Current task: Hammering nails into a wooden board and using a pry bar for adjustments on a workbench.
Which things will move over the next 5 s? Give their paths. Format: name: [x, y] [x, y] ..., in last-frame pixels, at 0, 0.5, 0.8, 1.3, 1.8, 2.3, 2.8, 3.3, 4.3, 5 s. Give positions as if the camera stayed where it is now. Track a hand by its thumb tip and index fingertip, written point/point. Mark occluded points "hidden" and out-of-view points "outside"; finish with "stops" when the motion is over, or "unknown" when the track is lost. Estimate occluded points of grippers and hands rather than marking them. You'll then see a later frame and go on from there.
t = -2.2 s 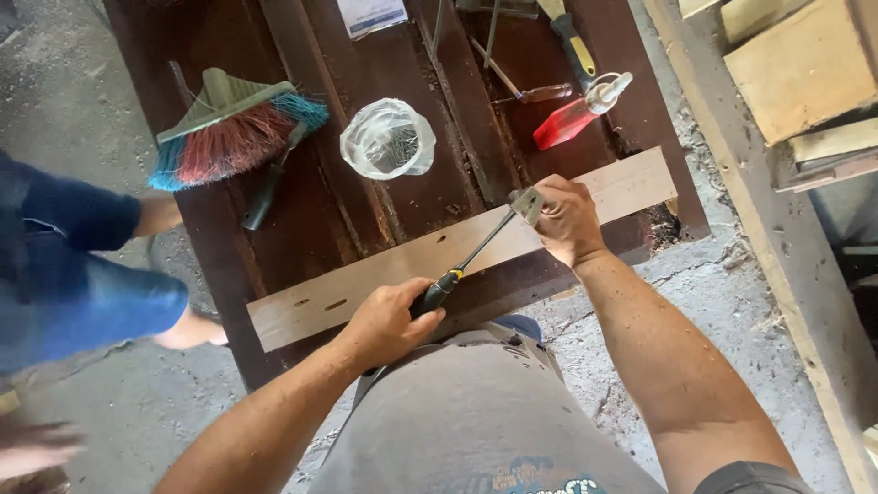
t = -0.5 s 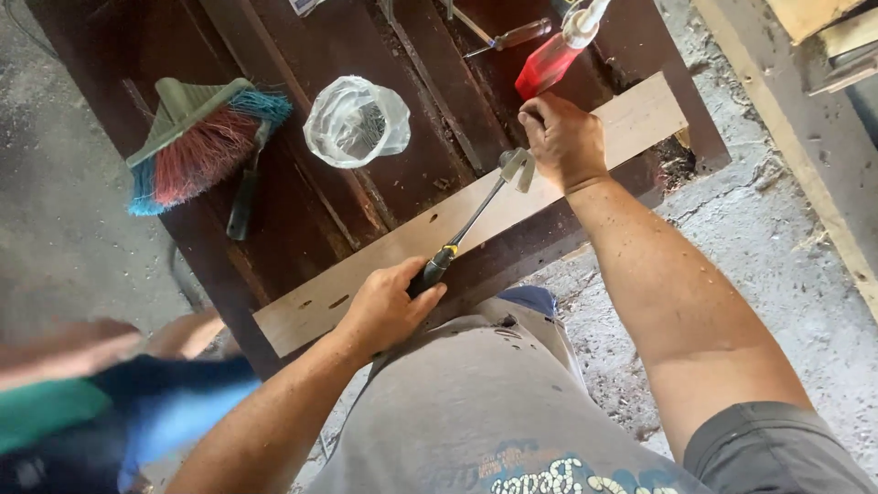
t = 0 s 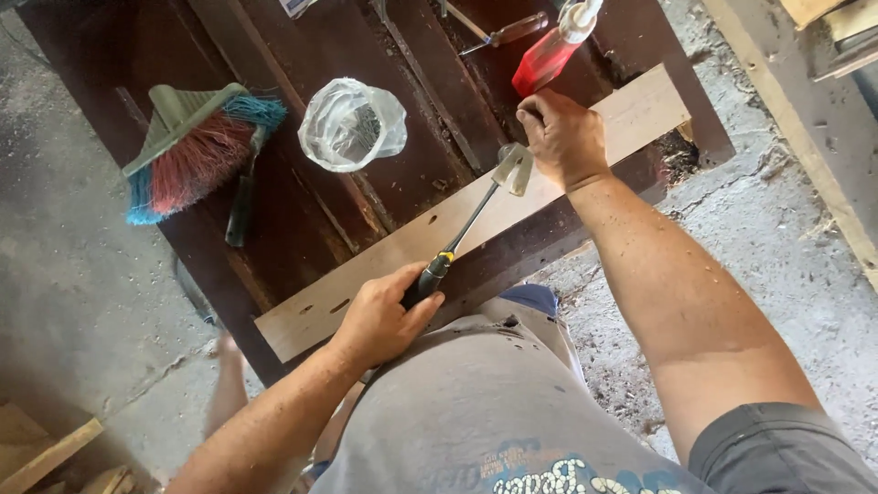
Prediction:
claw hammer with black and yellow grip: [462, 233] [462, 225] [466, 226] [465, 225] [457, 223] [459, 218] [461, 213] [460, 211] [464, 213] [461, 239]
left hand: [436, 302]/[431, 269] [438, 291]/[435, 261] [438, 288]/[434, 276] [436, 291]/[432, 266] [431, 290]/[425, 264] [434, 281]/[426, 256] [435, 273]/[428, 261] [434, 275]/[425, 247] [436, 278]/[428, 242] [438, 297]/[431, 273]

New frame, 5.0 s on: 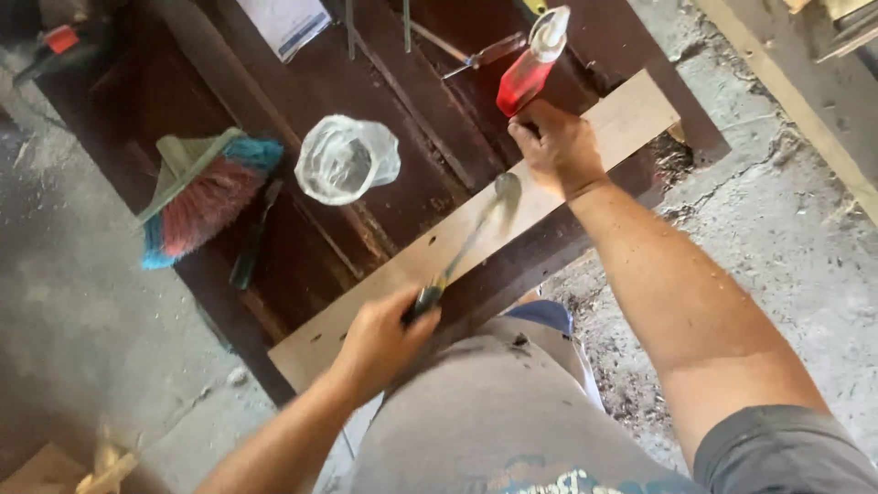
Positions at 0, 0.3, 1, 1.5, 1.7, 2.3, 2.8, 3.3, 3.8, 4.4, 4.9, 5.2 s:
claw hammer with black and yellow grip: [457, 259] [457, 247] [460, 235] [450, 237] [454, 252] [412, 303] [354, 356] [306, 405] [284, 430] [301, 398] [315, 386] [324, 384]
small steel nail: hidden hidden hidden hidden hidden hidden hidden hidden hidden hidden [338, 288] [354, 309]
left hand: [439, 319]/[430, 296] [439, 314]/[428, 275] [437, 297]/[426, 273] [425, 297]/[413, 293] [432, 305]/[424, 278] [396, 366]/[389, 341] [353, 420]/[346, 394] [319, 465]/[306, 442] [302, 482]/[291, 460] [315, 454]/[302, 430] [328, 439]/[313, 421] [335, 442]/[320, 421]
right hand: [510, 124]/[517, 122] [508, 123]/[514, 120] [505, 117]/[516, 119] [511, 130]/[514, 115] [511, 122]/[520, 119] [487, 168]/[499, 152] [467, 196]/[485, 179] [306, 192]/[305, 194] [343, 170]/[359, 166] [287, 178]/[287, 184] [343, 282]/[338, 282] [353, 298]/[351, 292]

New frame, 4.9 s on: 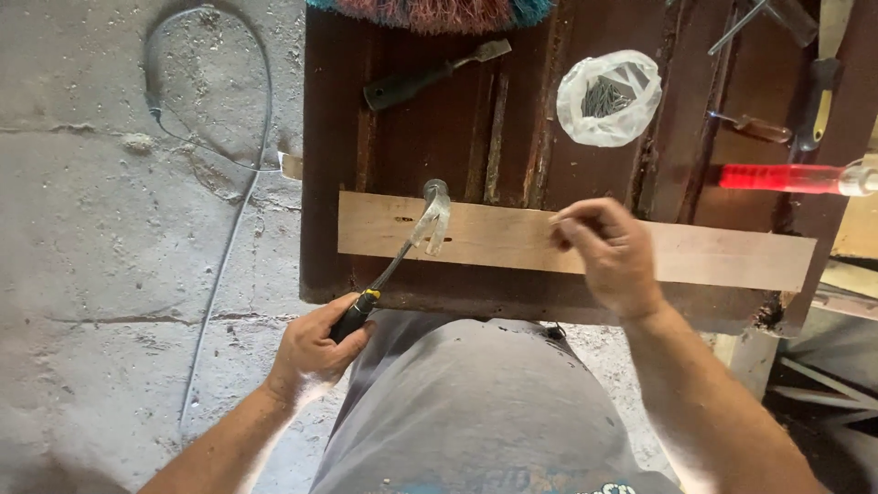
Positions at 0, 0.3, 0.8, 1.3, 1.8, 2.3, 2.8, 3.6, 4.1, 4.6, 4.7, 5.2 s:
claw hammer with black and yellow grip: [390, 269] [395, 272] [396, 276] [398, 273] [392, 276] [394, 282] [406, 286] [426, 286] [434, 282] [443, 272] [437, 273] [437, 285]
small steel nail: [553, 222] [516, 242] [515, 236] [516, 211] [498, 207] [496, 210] [493, 212] [495, 213] hidden hidden hidden hidden
left hand: [372, 328]/[365, 301] [373, 334]/[370, 304] [369, 331]/[373, 306] [371, 330]/[373, 303] [370, 335]/[369, 306] [376, 341]/[374, 306] [378, 341]/[378, 309] [389, 346]/[393, 310] [401, 343]/[405, 307] [404, 333]/[410, 298] [406, 338]/[412, 302] [399, 340]/[406, 308]
right hand: [565, 222]/[561, 218] [527, 233]/[525, 225] [517, 246]/[516, 241] [524, 219]/[518, 212] [507, 206]/[501, 200] [503, 208]/[500, 203] [499, 210]/[494, 206] [500, 215]/[498, 210] [511, 213]/[508, 211] [512, 216]/[508, 212] [512, 214]/[508, 212] [505, 215]/[507, 208]

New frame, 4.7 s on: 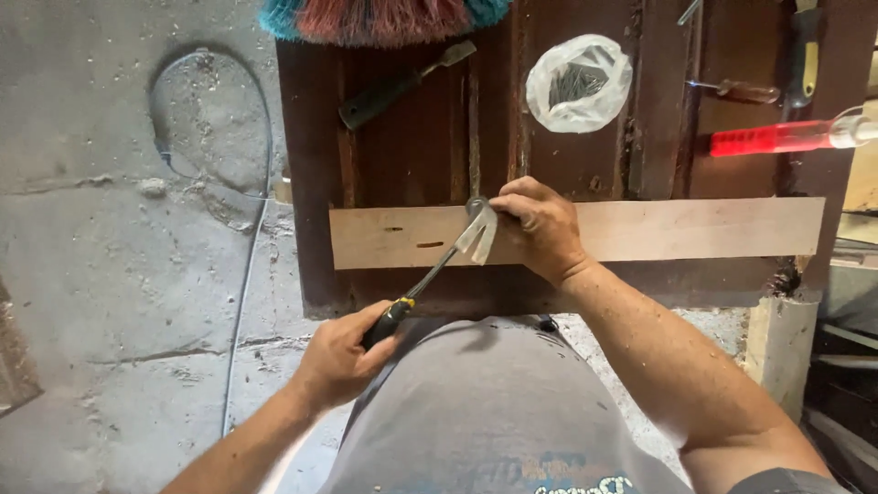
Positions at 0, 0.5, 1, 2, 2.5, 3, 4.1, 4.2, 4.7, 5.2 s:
claw hammer with black and yellow grip: [428, 277] [428, 289] [421, 283] [435, 295] [450, 303] [449, 291] [451, 315] [447, 312] [442, 298] [450, 290]
left hand: [404, 344]/[406, 308] [396, 346]/[399, 314] [396, 347]/[396, 309] [420, 371]/[414, 335] [437, 372]/[435, 341] [435, 355]/[431, 331] [430, 373]/[435, 352] [424, 366]/[439, 353] [433, 356]/[427, 335] [434, 348]/[429, 328]
right hand: [496, 210]/[491, 208] [489, 212]/[490, 205] [492, 213]/[488, 206] [533, 170]/[509, 148] [519, 158]/[520, 126] [526, 159]/[523, 127] [532, 167]/[522, 128] [533, 162]/[523, 127] [525, 172]/[522, 132] [533, 163]/[522, 126]

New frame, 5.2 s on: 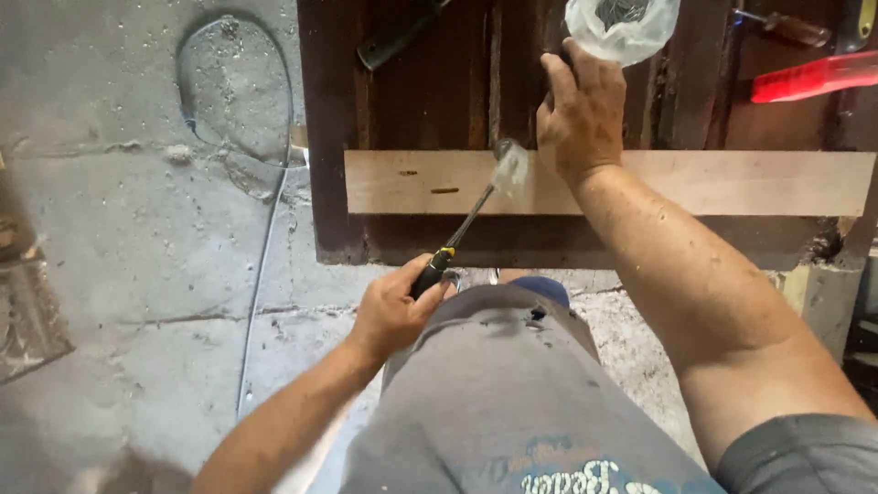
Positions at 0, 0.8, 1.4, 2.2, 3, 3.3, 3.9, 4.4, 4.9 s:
claw hammer with black and yellow grip: [464, 228] [463, 239] [449, 203] [461, 222] [466, 227] [456, 247] [376, 314] [391, 314] [397, 316]
left hand: [445, 285]/[441, 267] [442, 296]/[444, 290] [436, 270]/[434, 258] [439, 283]/[435, 264] [445, 288]/[443, 272] [448, 311]/[439, 287] [374, 385]/[360, 350] [394, 383]/[375, 346] [405, 380]/[390, 349]
right hand: [556, 99]/[547, 56] [555, 100]/[549, 58] [559, 95]/[550, 61] [559, 104]/[553, 61] [559, 99]/[552, 60] [557, 99]/[550, 62] [548, 123]/[541, 109] [636, 15]/[607, 18] [643, 35]/[641, 30]

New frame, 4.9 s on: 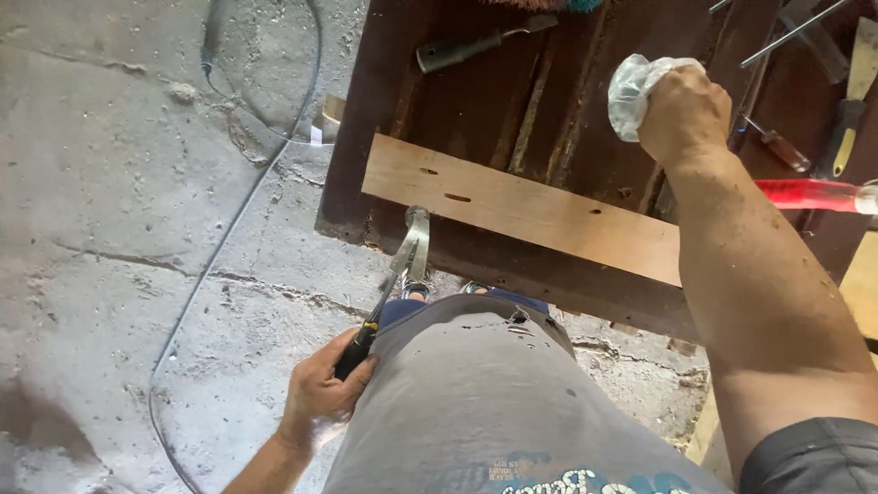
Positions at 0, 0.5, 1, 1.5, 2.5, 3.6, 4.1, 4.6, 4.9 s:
claw hammer with black and yellow grip: [383, 298] [382, 299] [374, 291] [375, 283] [376, 297] [403, 297] [443, 284] [469, 286] [466, 280]
small steel nail: hidden hidden hidden [513, 377] [534, 241] [528, 236] [530, 235] hidden hidden
left hand: [374, 362]/[366, 328] [370, 362]/[363, 328] [358, 354]/[355, 322] [349, 349]/[348, 312] [349, 354]/[350, 324] [373, 351]/[377, 322] [402, 338]/[410, 305] [421, 335]/[429, 303] [423, 328]/[429, 299]
right hand: [664, 113]/[662, 109] [670, 62]/[684, 75] [535, 354]/[532, 356] [518, 388]/[517, 388] [535, 244]/[535, 240] [534, 235]/[530, 234] [532, 237]/[531, 234] stops

